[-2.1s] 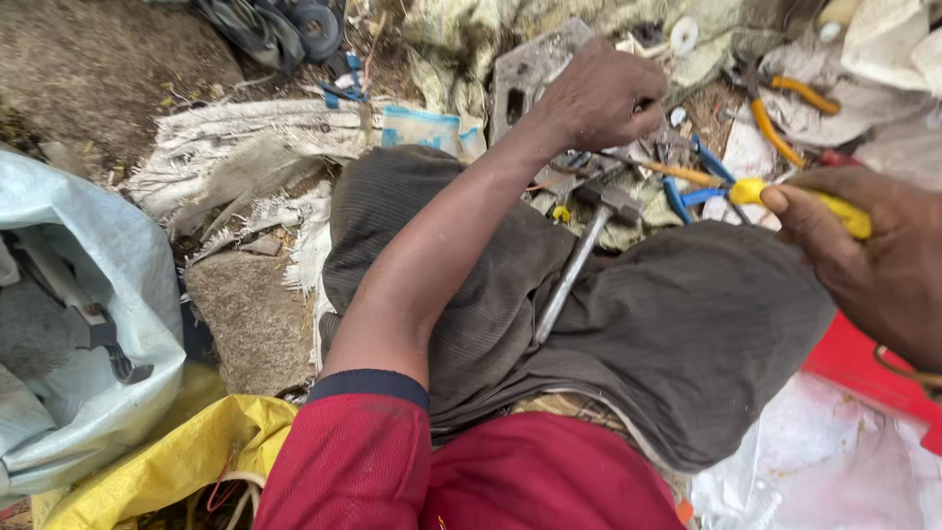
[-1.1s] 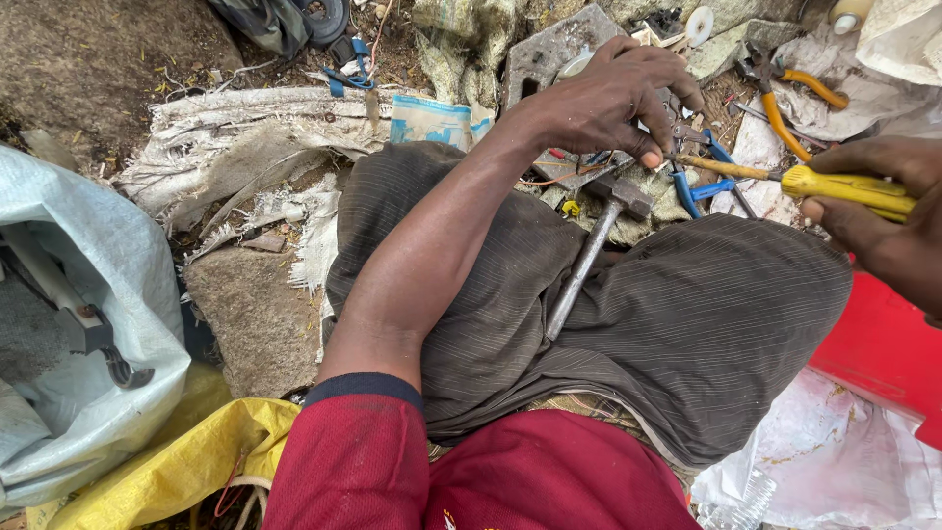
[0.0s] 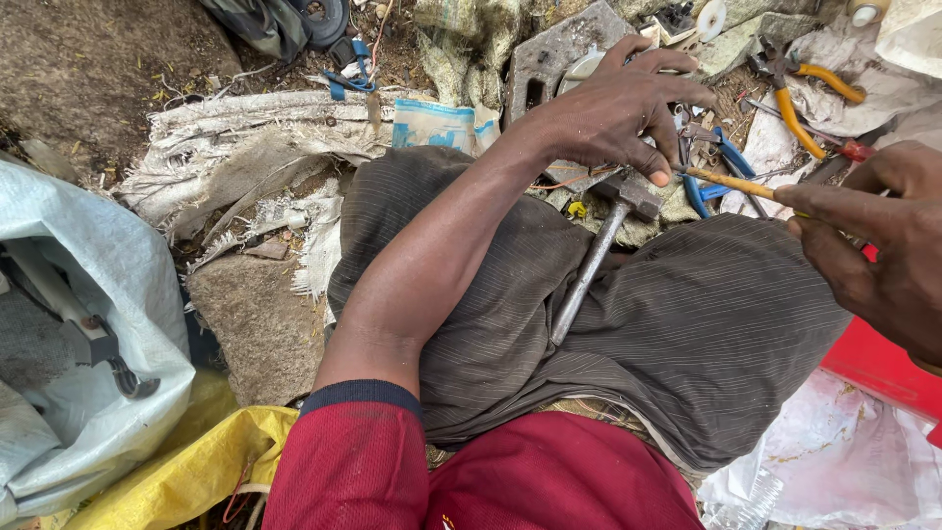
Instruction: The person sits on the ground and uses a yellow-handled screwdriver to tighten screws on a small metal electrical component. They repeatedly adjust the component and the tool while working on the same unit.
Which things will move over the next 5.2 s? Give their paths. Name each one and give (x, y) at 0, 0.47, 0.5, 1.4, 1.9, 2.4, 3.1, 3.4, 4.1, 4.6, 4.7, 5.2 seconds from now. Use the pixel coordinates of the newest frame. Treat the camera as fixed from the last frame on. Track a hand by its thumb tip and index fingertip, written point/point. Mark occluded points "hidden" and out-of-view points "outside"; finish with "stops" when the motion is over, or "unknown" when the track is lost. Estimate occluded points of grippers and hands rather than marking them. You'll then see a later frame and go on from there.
yellow-handled screwdriver: (768, 193) (774, 222) (775, 222) (751, 178) (781, 191) (789, 204) (791, 200) (789, 207) (776, 206) (787, 202) (781, 201) (777, 209)
small metal motor with wires: (633, 132) (631, 149) (631, 149) (630, 101) (624, 99) (635, 112) (636, 116) (636, 115) (638, 112) (635, 118) stops
left hand: (661, 198)/(663, 165) (656, 211)/(662, 183) (656, 210)/(663, 182) (680, 59)/(685, 56) (686, 64)/(686, 53) (660, 177)/(665, 171) (661, 176)/(671, 169) (664, 178)/(670, 168) (660, 173)/(673, 170) (658, 182)/(671, 173) stops
right hand: (799, 227)/(784, 193) (793, 254)/(788, 219) (795, 252)/(791, 217) (780, 196)/(770, 177) (797, 213)/(783, 191) (811, 217)/(790, 195) (806, 222)/(789, 195) (813, 230)/(798, 208) (786, 239)/(774, 207) (804, 221)/(802, 195) (806, 231)/(801, 207) (801, 244)/(797, 215)

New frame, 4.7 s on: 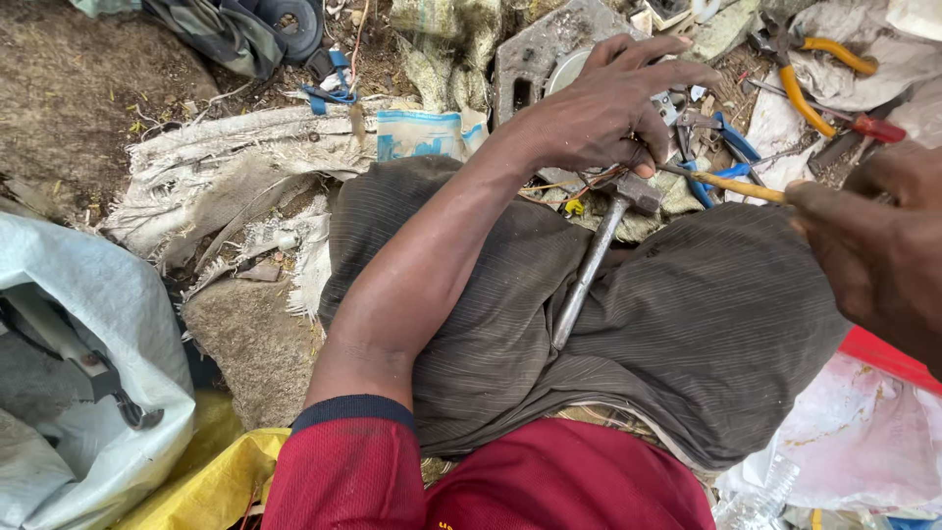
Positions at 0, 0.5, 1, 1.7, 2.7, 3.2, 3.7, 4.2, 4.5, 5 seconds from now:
yellow-handled screwdriver: (774, 196) (769, 205) (752, 202) (833, 191) (855, 158) (826, 195) (821, 275) (848, 243) (803, 207) (803, 196)
small metal motor with wires: (618, 112) (617, 113) (612, 113) (637, 108) (650, 120) (641, 105) (628, 122) (626, 115) stops
left hand: (642, 180)/(657, 169) (646, 178)/(654, 171) (683, 114)/(669, 105) (689, 140)/(701, 143) (705, 134)/(699, 132) (625, 154)/(719, 85) (666, 123)/(668, 104) (613, 138)/(666, 116) (621, 150)/(677, 155) (620, 141)/(675, 158)
right hand: (801, 225)/(795, 201) (796, 240)/(790, 212) (799, 231)/(785, 214) (853, 219)/(865, 174) (898, 185)/(892, 142) (865, 240)/(864, 209) (836, 304)/(849, 279) (866, 288)/(879, 250) (824, 250)/(826, 220) (830, 239)/(829, 202)

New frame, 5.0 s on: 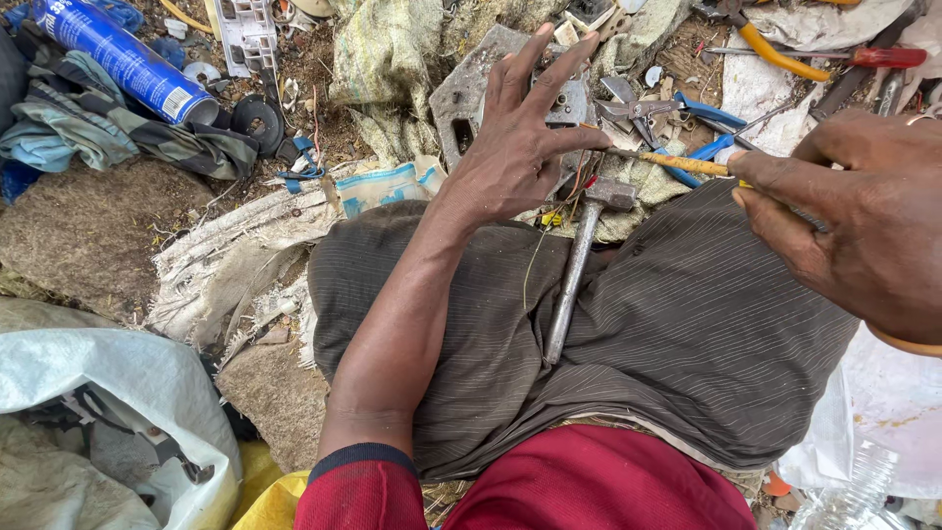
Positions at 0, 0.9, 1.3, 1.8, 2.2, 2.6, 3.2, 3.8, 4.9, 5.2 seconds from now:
yellow-handled screwdriver: (712, 168) (705, 139) (694, 155) (673, 154) (700, 167) (706, 203) (703, 261) (666, 199) (844, 210) (836, 188)
small metal motor with wires: (548, 118) (543, 114) (541, 97) (543, 123) (546, 143) (548, 153) (549, 151) (542, 152) (548, 125) (547, 125)
left hand: (548, 147)/(600, 152) (583, 88)/(583, 60) (577, 83)/(580, 56) (601, 124)/(611, 95) (620, 155)/(636, 137) (633, 180)/(634, 170) (619, 186)/(632, 177) (572, 195)/(597, 136) (578, 150)/(556, 153) (578, 144)/(558, 136)
right hand: (750, 206)/(740, 168) (733, 155)/(739, 125) (733, 178)/(744, 161) (666, 163)/(679, 89) (741, 183)/(802, 158) (733, 231)/(767, 202) (715, 281)/(716, 243) (623, 199)/(634, 193) (768, 193)/(792, 183) (769, 177)/(782, 169)

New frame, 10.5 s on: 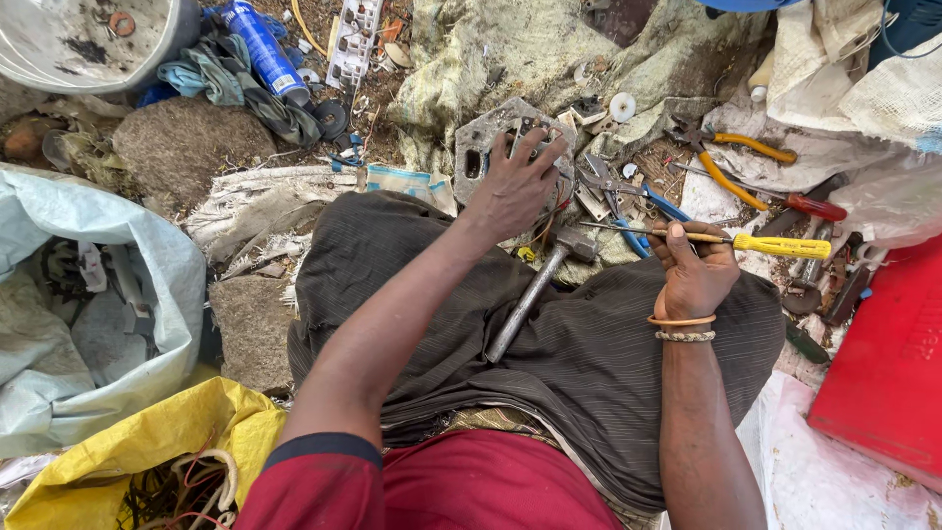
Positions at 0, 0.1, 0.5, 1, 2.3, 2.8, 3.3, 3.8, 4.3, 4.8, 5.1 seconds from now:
yellow-handled screwdriver: (714, 238) (713, 238) (714, 236) (715, 240) (682, 220) (698, 253) (664, 230) (569, 188) (565, 191) (569, 187) (582, 194)
left hand: (542, 186)/(540, 178) (541, 186)/(539, 178) (549, 177)/(539, 176) (552, 183)/(547, 172) (157, 259)/(94, 249) (528, 207)/(565, 142) (539, 203)/(537, 131) (540, 191)/(555, 184) (541, 189)/(556, 190) (541, 190)/(556, 137) (555, 194)/(556, 140)
right hand: (675, 223)/(683, 223) (675, 224)/(683, 223) (674, 223)/(682, 222) (676, 226)/(686, 225) (653, 214)/(671, 204) (726, 237)/(713, 226) (676, 226)/(726, 214) (579, 195)/(646, 193) (573, 205)/(646, 202) (595, 211)/(621, 184) (601, 217)/(618, 191)

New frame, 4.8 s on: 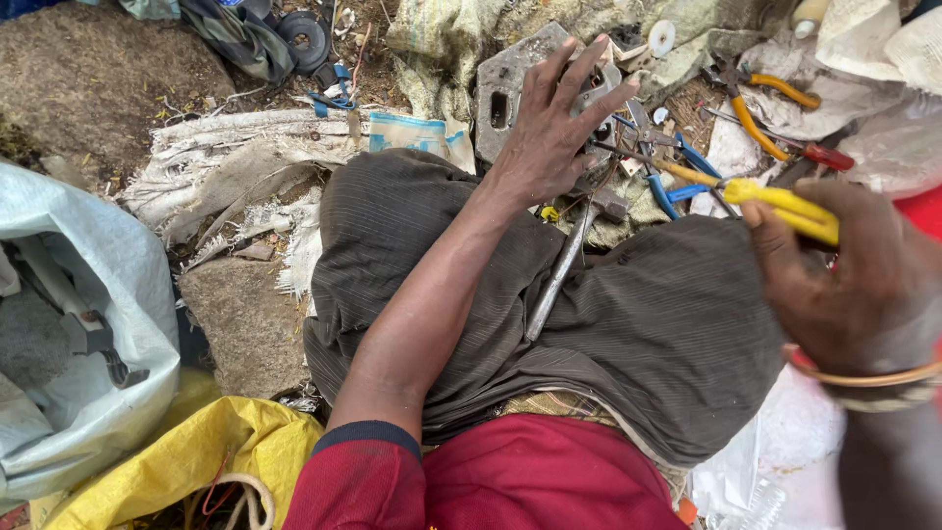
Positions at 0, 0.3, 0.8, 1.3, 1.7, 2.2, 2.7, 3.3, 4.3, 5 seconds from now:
yellow-handled screwdriver: (721, 184) (722, 187) (716, 209) (720, 208) (724, 203) (732, 203) (738, 193) (707, 160) (717, 185) (719, 149)
left hand: (591, 149)/(637, 92) (609, 155)/(638, 96) (605, 150)/(633, 100) (602, 146)/(630, 104) (605, 154)/(627, 105) (602, 149)/(628, 109) (571, 132)/(633, 101) (590, 146)/(638, 120) (600, 156)/(589, 140) (596, 153)/(585, 138)
right hand: (752, 215)/(812, 193) (751, 220)/(776, 190) (739, 263)/(752, 206) (760, 261)/(752, 219) (754, 239)/(747, 202) (748, 234)/(760, 213) (741, 210)/(747, 159) (761, 188)/(727, 157) (714, 194)/(783, 155) (679, 162)/(689, 138)

